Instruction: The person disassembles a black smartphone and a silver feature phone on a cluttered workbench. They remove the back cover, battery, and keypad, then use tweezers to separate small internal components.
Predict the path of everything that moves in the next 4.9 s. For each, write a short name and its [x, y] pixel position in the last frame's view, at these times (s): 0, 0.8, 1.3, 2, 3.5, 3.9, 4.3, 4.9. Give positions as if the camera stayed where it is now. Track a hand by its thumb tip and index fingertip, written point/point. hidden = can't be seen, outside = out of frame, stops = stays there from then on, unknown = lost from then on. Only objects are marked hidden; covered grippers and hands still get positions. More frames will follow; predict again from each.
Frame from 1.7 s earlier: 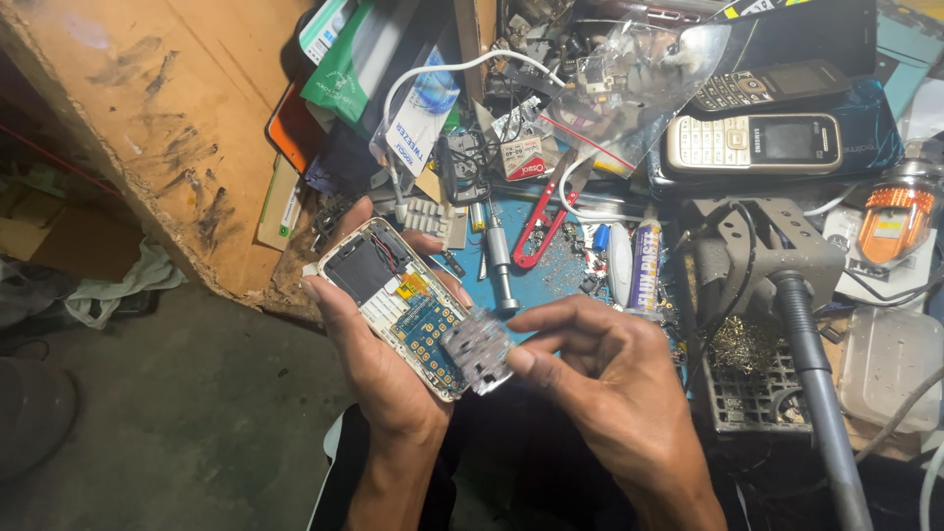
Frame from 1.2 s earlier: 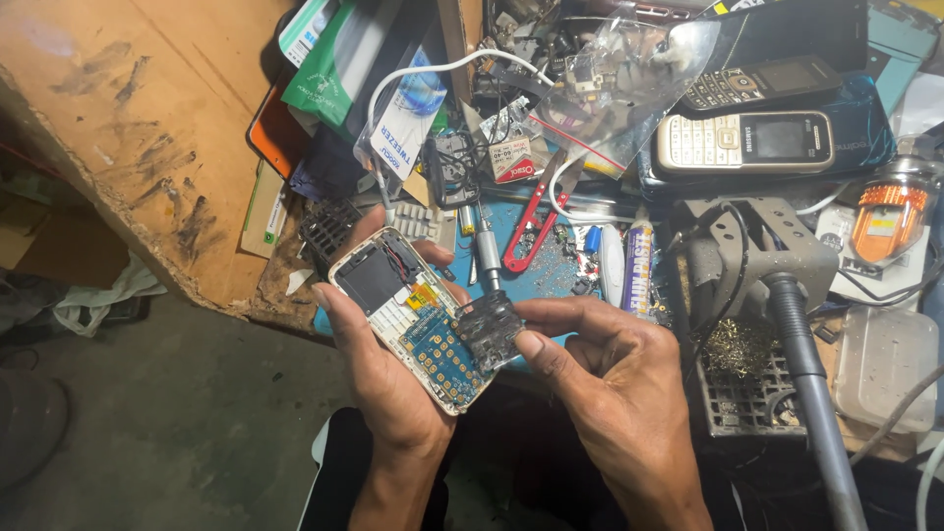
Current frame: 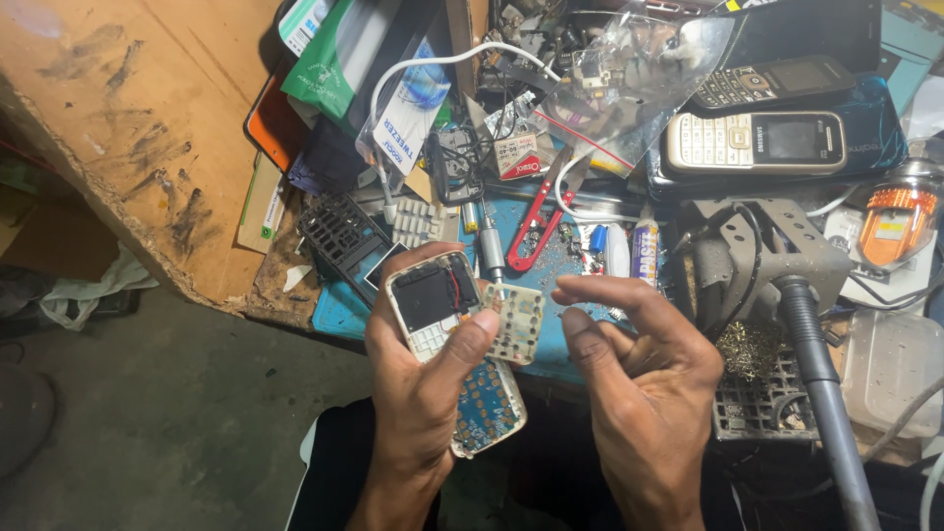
opened silver feature phone body: [450, 342] [384, 323] [381, 271] [402, 266] [395, 229] stops
phone keypad membrane: [512, 323] [532, 325] [495, 366] [498, 354] [484, 291] [515, 299] [532, 314] [537, 314]
metal tweezers: hidden hidden hidden hidden [572, 396] [613, 413] [639, 393] [617, 417]
left hand: [489, 320]/[459, 257] [337, 274]/[347, 249] [345, 262]/[307, 229] [388, 248]/[325, 185] [493, 305]/[453, 275] [509, 304]/[484, 283] [521, 318]/[504, 309] [527, 319]/[514, 309]
right hand: [570, 314]/[563, 290] [558, 317]/[558, 295] [519, 348]/[515, 331] [528, 340]/[523, 324] [577, 364]/[597, 304] [637, 348]/[621, 312] [653, 333]/[620, 276] [631, 359]/[606, 305]

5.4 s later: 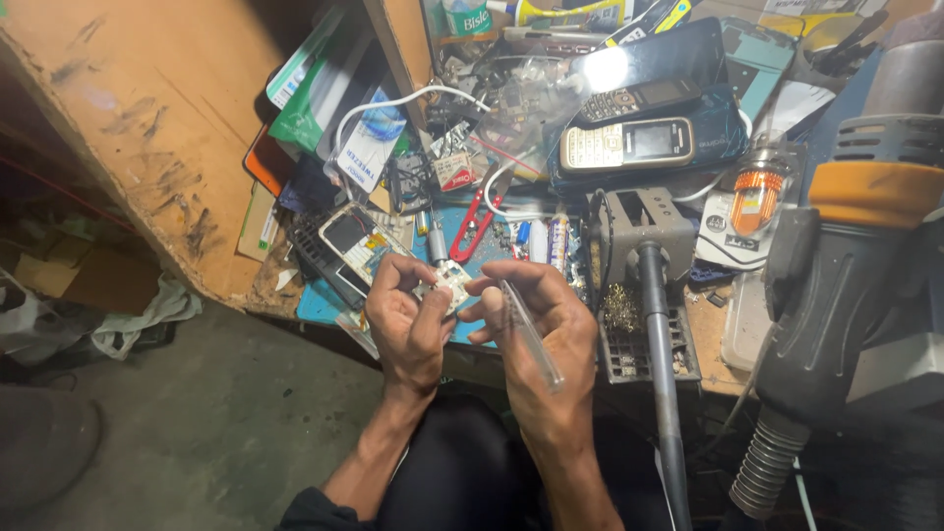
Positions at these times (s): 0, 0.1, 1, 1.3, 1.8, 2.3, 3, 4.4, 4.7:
phone keypad membrane: [450, 285] [449, 285] [444, 223] [429, 224] [397, 220] [383, 218] [372, 211] [461, 251] [450, 251]
metal tweezers: [531, 335] [551, 334] [525, 344] [524, 343] [493, 343] [448, 328] [417, 258] [536, 324] [530, 329]
left hand: [444, 289]/[433, 280] [444, 290]/[433, 280] [444, 219]/[435, 205] [428, 226]/[420, 203] [388, 224]/[376, 202] [377, 221]/[363, 204] [366, 212]/[337, 200] [461, 257]/[473, 255] [445, 251]/[458, 253]
right hand: [485, 291]/[482, 273] [490, 286]/[484, 273] [493, 273]/[491, 253] [495, 271]/[492, 254] [458, 286]/[460, 263] [434, 277]/[434, 265] [410, 211]/[408, 191] [479, 259]/[484, 254] [489, 253]/[497, 242]

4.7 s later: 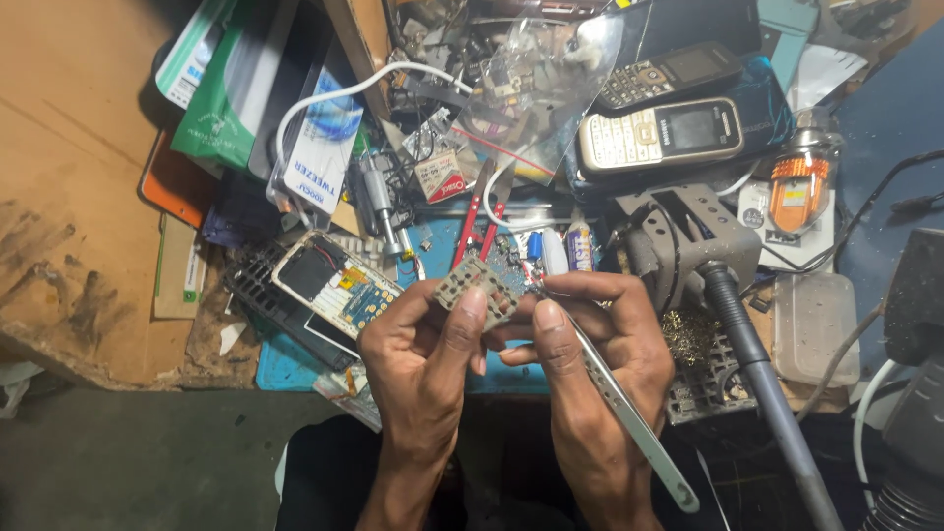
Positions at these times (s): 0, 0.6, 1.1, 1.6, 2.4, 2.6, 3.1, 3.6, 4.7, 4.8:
phone keypad membrane: [478, 294] [478, 289] [456, 288] [448, 287] [448, 286] [448, 287] [450, 289] [424, 279] [402, 269] [401, 269]
metal tweezers: [619, 406] [622, 383] [607, 368] [598, 364] [598, 356] [598, 352] [597, 351] [608, 348] [557, 369] [557, 369]
left hand: [474, 296]/[486, 291] [477, 292]/[495, 302] [465, 294]/[480, 290] [460, 288]/[476, 290] [463, 288]/[485, 293] [463, 290]/[485, 298] [463, 292]/[485, 299] [434, 281]/[456, 284] [376, 278]/[425, 299] [376, 276]/[426, 298]
right hand: [546, 303]/[547, 280] [538, 318]/[552, 300] [534, 329]/[541, 302] [525, 331]/[535, 314] [531, 332]/[540, 312] [532, 331]/[541, 312] [534, 328]/[540, 312] [542, 325]/[550, 313] [491, 360]/[502, 356] [491, 363]/[502, 355]

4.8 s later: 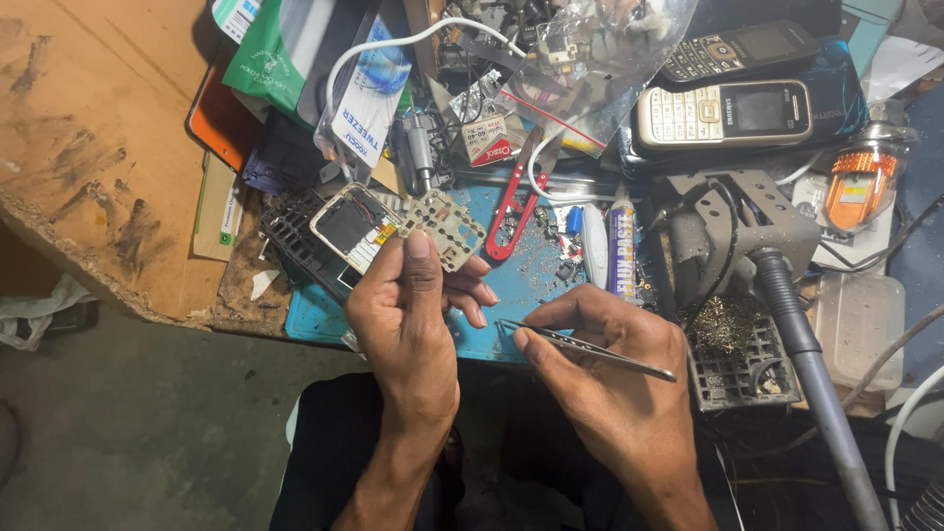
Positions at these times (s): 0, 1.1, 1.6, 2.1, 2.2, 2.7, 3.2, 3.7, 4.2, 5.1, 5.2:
phone keypad membrane: [443, 230] [473, 247] [470, 245] [460, 243] [462, 243] [451, 241] [450, 238] [422, 231] stops
metal tweezers: [590, 350] [601, 349] [604, 345] [606, 339] [602, 340] [624, 340] [628, 340] [630, 336] [629, 328] [623, 341] [623, 341]
left hand: [418, 233]/[464, 263] [457, 246]/[487, 279] [456, 246]/[486, 275] [444, 244]/[476, 263] [444, 245]/[478, 263] [435, 238]/[465, 268] [431, 233]/[464, 262] [390, 225]/[433, 257] [378, 226]/[417, 261] [376, 233]/[433, 254] [374, 233]/[432, 254]
right hand: [523, 337]/[533, 330] [532, 332]/[545, 319] [533, 328]/[545, 323] [527, 311]/[544, 312] [525, 311]/[541, 315] [544, 300]/[558, 314] [548, 296]/[554, 306] [549, 292]/[553, 307] [551, 288]/[551, 311] [538, 315]/[540, 317] [537, 312]/[539, 318]

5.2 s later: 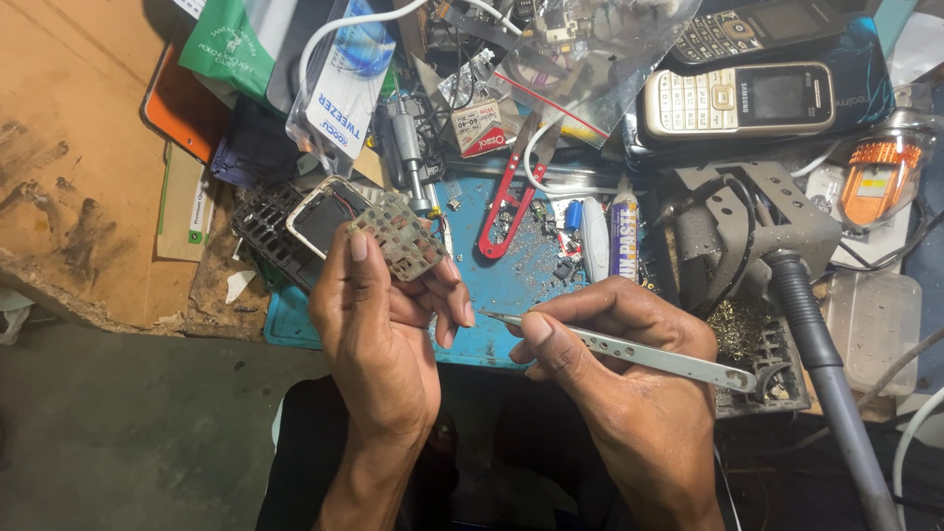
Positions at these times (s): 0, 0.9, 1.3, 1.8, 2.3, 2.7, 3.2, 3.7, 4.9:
phone keypad membrane: [400, 237] [402, 239] [403, 241] [417, 245] [417, 246] [419, 247] [423, 247] [429, 250] [465, 243]
metal tweezers: [625, 351] [627, 344] [637, 354] [596, 370] [595, 364] [597, 365] [604, 361] [613, 355] [637, 337]
left hand: [350, 236]/[416, 257] [347, 239]/[419, 258] [363, 240]/[417, 263] [379, 237]/[431, 269] [378, 239]/[431, 271] [377, 238]/[432, 268] [381, 242]/[435, 272] [394, 245]/[438, 276] [488, 259]/[495, 248]
right hand: [532, 320]/[534, 323] [542, 314]/[542, 317] [543, 326]/[546, 331] [513, 369]/[523, 375] [517, 360]/[526, 370] [512, 363]/[522, 372] [514, 342]/[527, 347] [532, 338]/[538, 340] [562, 304]/[576, 285]

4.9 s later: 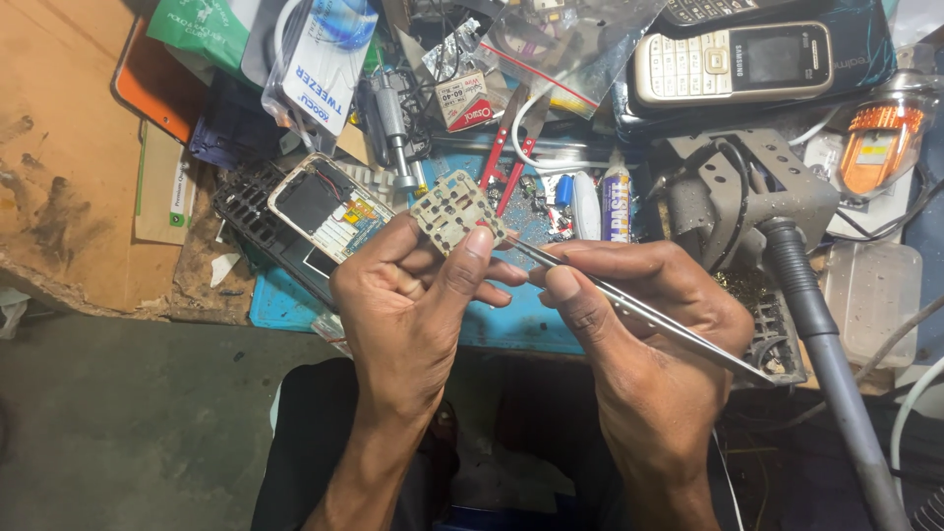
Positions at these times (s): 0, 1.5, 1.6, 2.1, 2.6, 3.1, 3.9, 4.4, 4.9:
phone keypad membrane: [459, 215] [468, 220] [468, 222] [467, 222] [468, 222] [472, 221] [469, 220] [471, 221] [430, 206]
metal tweezers: [637, 308] [645, 306] [645, 306] [646, 309] [651, 309] [649, 307] [642, 310] [647, 313] [613, 327]
left hand: [482, 231]/[490, 221] [492, 238]/[487, 202] [492, 238]/[487, 202] [490, 236]/[486, 200] [494, 236]/[483, 189] [496, 239]/[485, 189] [495, 241]/[479, 182] [494, 239]/[480, 185] [455, 219]/[440, 180]
right hand: [560, 277]/[574, 257] [569, 275]/[578, 260] [568, 276]/[578, 261] [572, 276]/[578, 260] [575, 275]/[581, 256] [574, 272]/[580, 257] [567, 281]/[582, 260] [572, 278]/[587, 261] [526, 297]/[528, 289]

